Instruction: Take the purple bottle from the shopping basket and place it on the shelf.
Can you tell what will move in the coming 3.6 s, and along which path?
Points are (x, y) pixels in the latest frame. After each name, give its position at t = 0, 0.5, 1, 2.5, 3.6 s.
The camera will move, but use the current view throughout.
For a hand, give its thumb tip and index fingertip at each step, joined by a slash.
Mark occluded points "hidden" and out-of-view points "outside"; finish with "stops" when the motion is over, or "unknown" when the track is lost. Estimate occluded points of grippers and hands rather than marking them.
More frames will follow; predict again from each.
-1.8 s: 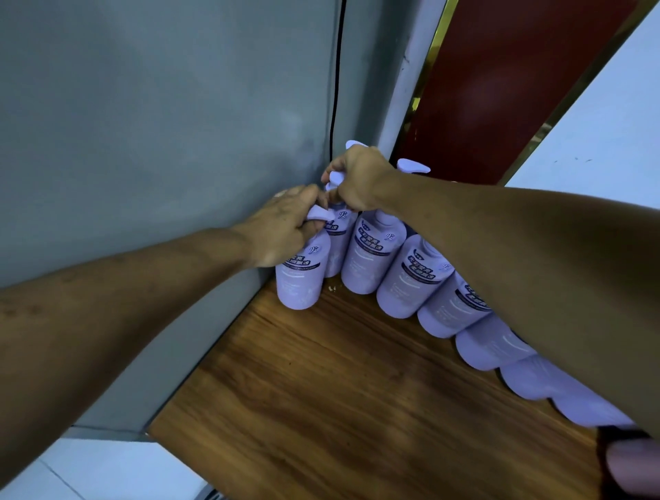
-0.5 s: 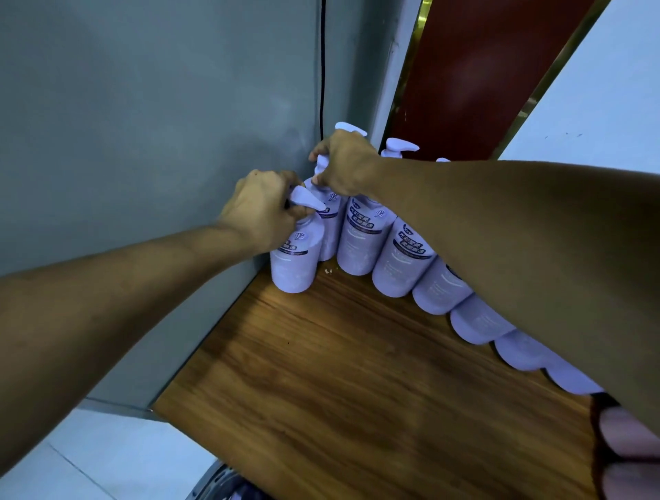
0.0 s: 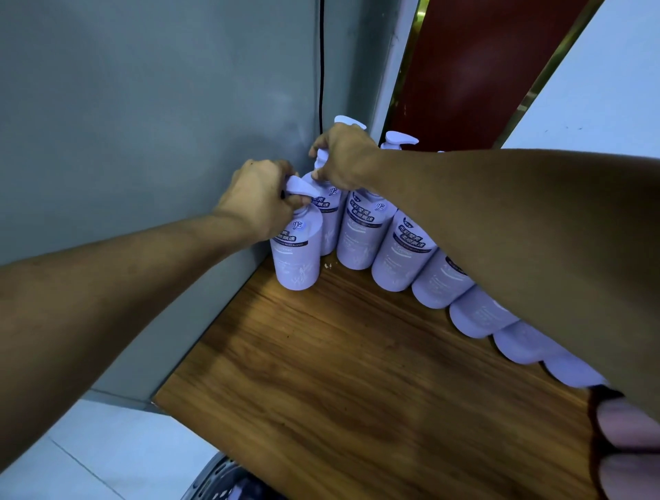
left hand: (305, 195)/(292, 184) (297, 192)/(282, 187) (305, 193)/(298, 181) outside outside
right hand: (317, 172)/(317, 156) (322, 172)/(317, 166) (289, 247)/(322, 204) outside outside

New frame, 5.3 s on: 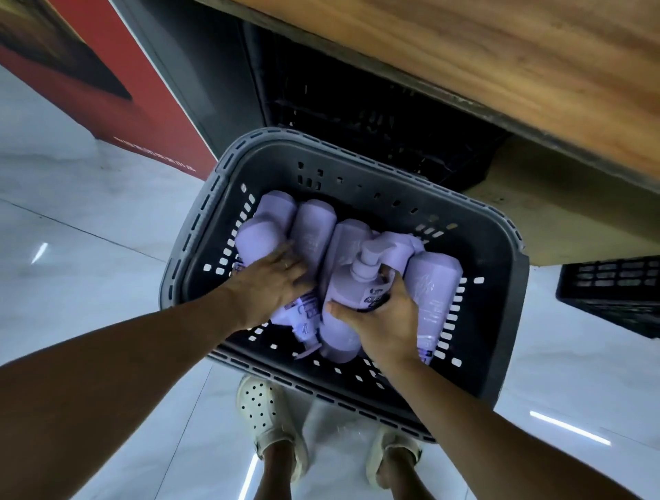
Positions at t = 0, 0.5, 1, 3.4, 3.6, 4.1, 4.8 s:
purple pump bottle: (273, 270) (305, 175) outside hidden outside stops
purple pump bottle: (354, 302) (509, 37) outside hidden outside stops
purple pump bottle: hidden hidden hidden (305, 275) (301, 275) (301, 273) (316, 222)
purple pump bottle: (430, 299) (430, 299) (430, 299) (421, 319) (415, 332) (403, 309) (422, 306)
left hand: (278, 302)/(310, 282) (360, 207)/(277, 135) outside (294, 272)/(330, 258) (277, 273)/(323, 257) (281, 281)/(326, 248) (333, 227)/(312, 189)
right hand: (327, 301)/(371, 264) (399, 100)/(520, 21) outside (423, 351)/(388, 337) (419, 339)/(386, 314) (380, 315)/(400, 256) (393, 298)/(429, 255)

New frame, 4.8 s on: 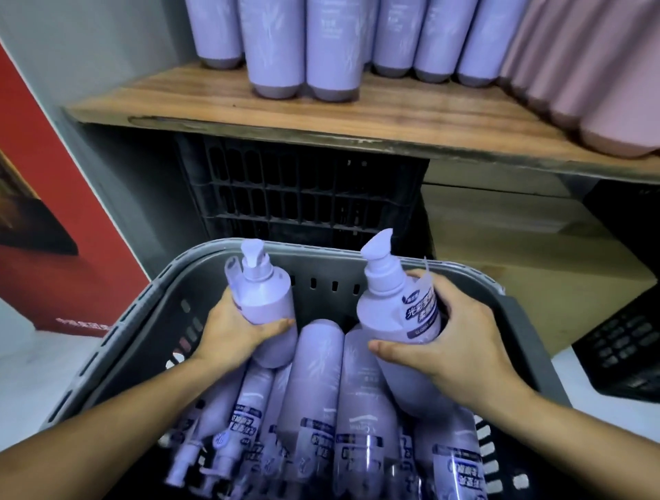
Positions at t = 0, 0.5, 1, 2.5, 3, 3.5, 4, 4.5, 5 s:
purple pump bottle: (265, 309) (290, 245) outside outside (447, 85) stops
purple pump bottle: (404, 332) (409, 282) outside outside (493, 80) stops
purple pump bottle: (365, 412) (365, 412) (365, 412) (365, 412) (365, 412) (365, 410) (363, 405) (374, 427) (393, 366)
left hand: (290, 321)/(262, 289) (326, 258)/(284, 219) outside (474, 101)/(419, 54) (439, 146)/(434, 79) (291, 394)/(341, 375) (278, 400)/(333, 390) (273, 445)/(314, 414) (312, 451)/(332, 383)
right hand: (372, 352)/(396, 290) (358, 307)/(388, 242) outside (468, 82)/(501, 65) (459, 152)/(463, 131) (386, 391)/(339, 389) (369, 410)/(326, 407) (375, 455)/(322, 405) (391, 436)/(374, 317)

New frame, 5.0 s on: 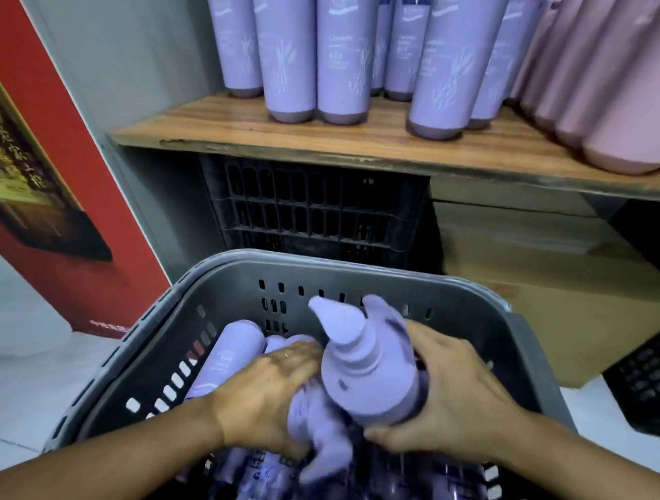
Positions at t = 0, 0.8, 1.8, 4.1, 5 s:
purple pump bottle: (312, 407) outside (183, 1) hidden hidden
purple pump bottle: (373, 366) (345, 29) (357, 54) (318, 59) (318, 59)
purple pump bottle: (224, 366) (224, 366) (224, 366) (259, 395) (257, 369)
left hand: (306, 455)/(329, 389) outside (237, 62)/(151, 16) (256, 422)/(264, 370) (273, 398)/(252, 352)
right hand: (377, 441)/(367, 324) outside (320, 118)/(394, 33) (441, 471)/(406, 476) (456, 472)/(406, 471)

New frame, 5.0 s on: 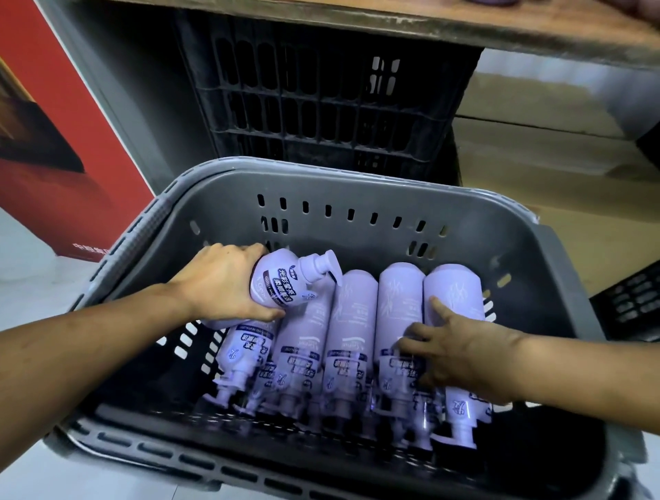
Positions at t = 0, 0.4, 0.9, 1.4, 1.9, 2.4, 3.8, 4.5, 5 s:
purple pump bottle: (266, 287) (270, 286) (312, 220) outside outside outside hidden hidden hidden
purple pump bottle: (456, 340) (421, 318) (444, 209) outside outside outside hidden hidden hidden
purple pump bottle: (243, 356) (243, 356) (243, 356) (243, 356) (243, 356) (243, 356) (256, 323) (247, 317) (245, 306)
purple pump bottle: (301, 345) (301, 345) (301, 345) (301, 345) (301, 345) (301, 345) (301, 335) (301, 330) (300, 329)
left hand: (284, 315)/(258, 270) (286, 315)/(261, 272) (342, 236)/(313, 211) outside outside outside (249, 331)/(290, 316) (245, 326)/(282, 319) unknown
right hand: (466, 379)/(415, 379) (438, 348)/(391, 285) (439, 196)/(449, 141) unknown

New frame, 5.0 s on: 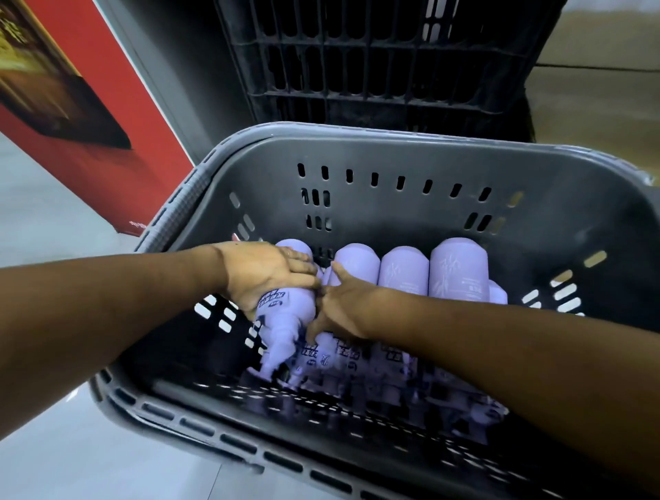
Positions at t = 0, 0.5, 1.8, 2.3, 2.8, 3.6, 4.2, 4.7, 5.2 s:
purple pump bottle: (286, 281) (283, 261) hidden hidden hidden outside outside hidden outside
purple pump bottle: (344, 308) (343, 307) hidden hidden hidden outside outside outside outside

